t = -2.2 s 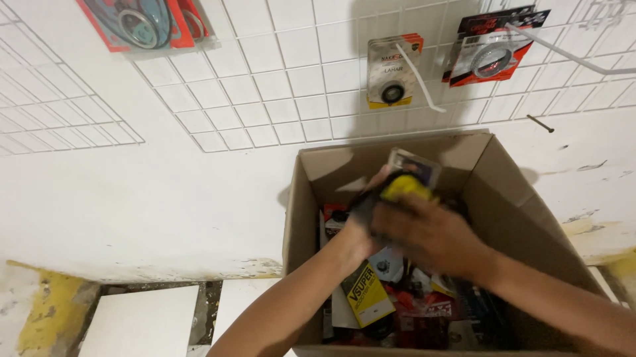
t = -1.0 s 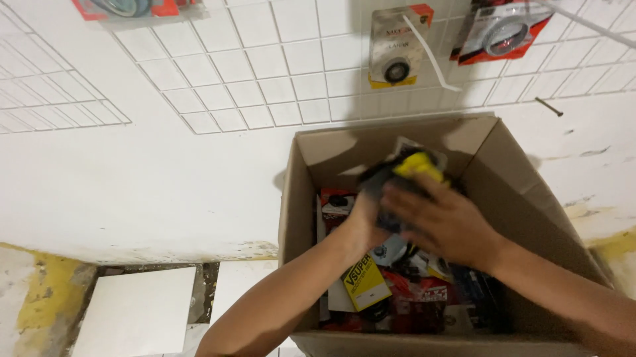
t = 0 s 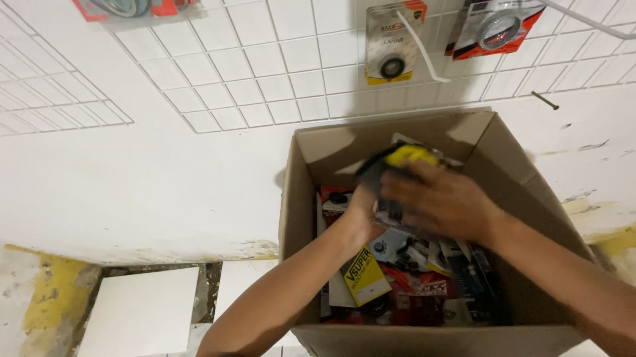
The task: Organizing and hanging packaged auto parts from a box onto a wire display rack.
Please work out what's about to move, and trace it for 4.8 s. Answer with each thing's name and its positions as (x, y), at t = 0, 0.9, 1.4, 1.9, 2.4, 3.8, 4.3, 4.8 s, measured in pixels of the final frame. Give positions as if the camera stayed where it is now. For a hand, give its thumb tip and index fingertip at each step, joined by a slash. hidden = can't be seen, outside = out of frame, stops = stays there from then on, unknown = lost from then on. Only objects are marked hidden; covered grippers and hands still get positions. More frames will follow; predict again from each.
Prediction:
blue light bulb blister pack: (402, 188) (398, 188) (394, 184) (407, 165) (387, 158) (417, 190) (426, 188) (429, 190)
gray and yellow cloth: (396, 169) (398, 164) (411, 189) (436, 214) (471, 148) (435, 187) (449, 178) (444, 168)
left hand: (394, 157)/(422, 172) (380, 148)/(415, 164) (373, 147)/(391, 148) (393, 152)/(380, 148) (385, 153)/(374, 137) (398, 156)/(422, 164) (414, 157)/(430, 153) (423, 160)/(435, 154)
right hand: (399, 213)/(385, 186) (395, 207)/(387, 187) (438, 173)/(416, 156) (416, 176)/(419, 152) (481, 142)/(494, 113) (427, 170)/(415, 150) (448, 149)/(436, 116) (442, 161)/(438, 125)

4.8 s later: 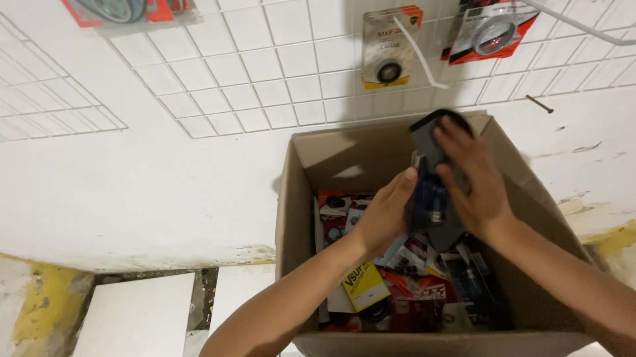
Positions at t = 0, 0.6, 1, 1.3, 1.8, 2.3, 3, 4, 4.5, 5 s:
blue light bulb blister pack: (427, 195) (425, 194) (394, 170) (417, 188) (389, 169) (383, 178) (393, 169) (398, 169) (374, 170) (376, 168)
gray and yellow cloth: (441, 174) (458, 206) (443, 237) (451, 209) (444, 184) (427, 193) (412, 206) (450, 197) (420, 200) (416, 196)
left hand: (420, 166)/(433, 160) (412, 155)/(424, 154) (362, 138)/(377, 141) (390, 158)/(410, 159) (352, 149)/(389, 141) (349, 159)/(373, 156) (355, 139)/(407, 146) (362, 140)/(388, 116) (328, 151)/(370, 135) (333, 151)/(370, 133)
right hand: (439, 167)/(435, 131) (448, 156)/(443, 139) (425, 179)/(420, 164) (448, 152)/(456, 137) (446, 173)/(440, 144) (407, 196)/(407, 184) (399, 224)/(385, 210) (454, 162)/(447, 132) (397, 219)/(391, 209) (406, 224)/(392, 214)

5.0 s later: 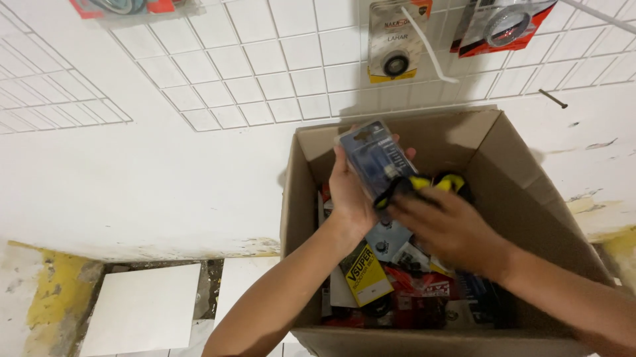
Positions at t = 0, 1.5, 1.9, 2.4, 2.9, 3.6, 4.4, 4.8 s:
blue light bulb blister pack: (377, 164) (405, 179) (408, 176) (406, 180) (417, 213) (411, 178) (412, 204) (418, 199)
gray and yellow cloth: (417, 193) (414, 188) (427, 192) (418, 197) (432, 194) (431, 202) (447, 223) (460, 224)
left hand: (333, 146)/(372, 126) (373, 143)/(415, 149) (387, 162)/(415, 152) (384, 162)/(423, 168) (398, 164)/(424, 167) (391, 148)/(421, 164) (391, 154)/(433, 173) (389, 150)/(429, 171)
right hand: (406, 222)/(392, 212) (416, 209)/(402, 192) (411, 243)/(399, 232) (417, 222)/(399, 202) (430, 208)/(411, 197) (404, 250)/(395, 239) (422, 198)/(414, 181) (442, 175)/(430, 159)

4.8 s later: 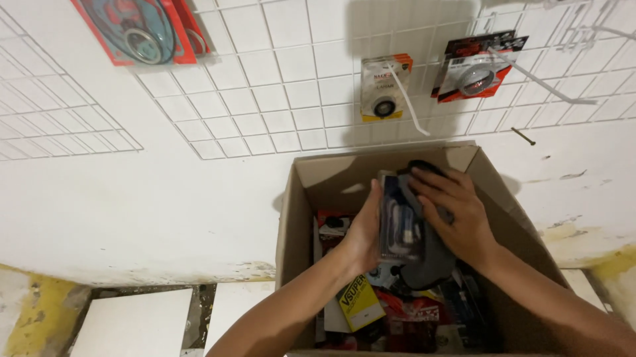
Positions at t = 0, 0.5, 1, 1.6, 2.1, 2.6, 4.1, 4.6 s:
blue light bulb blister pack: (399, 218) (393, 207) (377, 191) (438, 202) outside hidden hidden hidden
gray and yellow cloth: (431, 238) (433, 239) (454, 282) (449, 280) stops
left hand: (372, 174)/(410, 193) (361, 159)/(396, 171) (354, 179)/(394, 166) (417, 208)/(410, 183) outside unknown
right hand: (418, 196)/(408, 182) (412, 202)/(403, 187) (419, 257)/(417, 248) (457, 230)/(448, 209) outside unknown

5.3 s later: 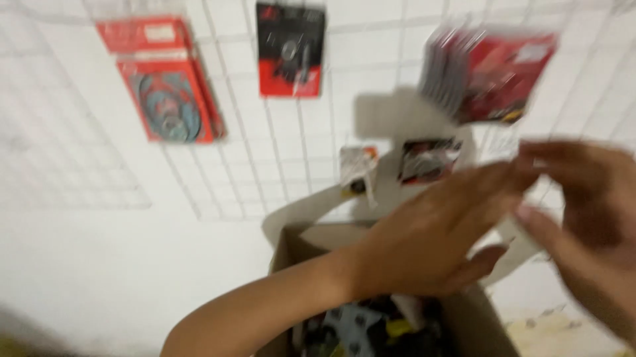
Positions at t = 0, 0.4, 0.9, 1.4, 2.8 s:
gray and yellow cloth: (409, 332) (409, 332) (397, 340) (384, 284) (383, 273)
left hand: (495, 249)/(524, 188) (353, 307)/(356, 291) (345, 305)/(342, 304) outside (412, 333)/(395, 335)
right hand: (522, 217)/(547, 162) (400, 323)/(379, 280) (410, 352)/(397, 349) (408, 298)/(394, 286) (404, 281)/(394, 274)

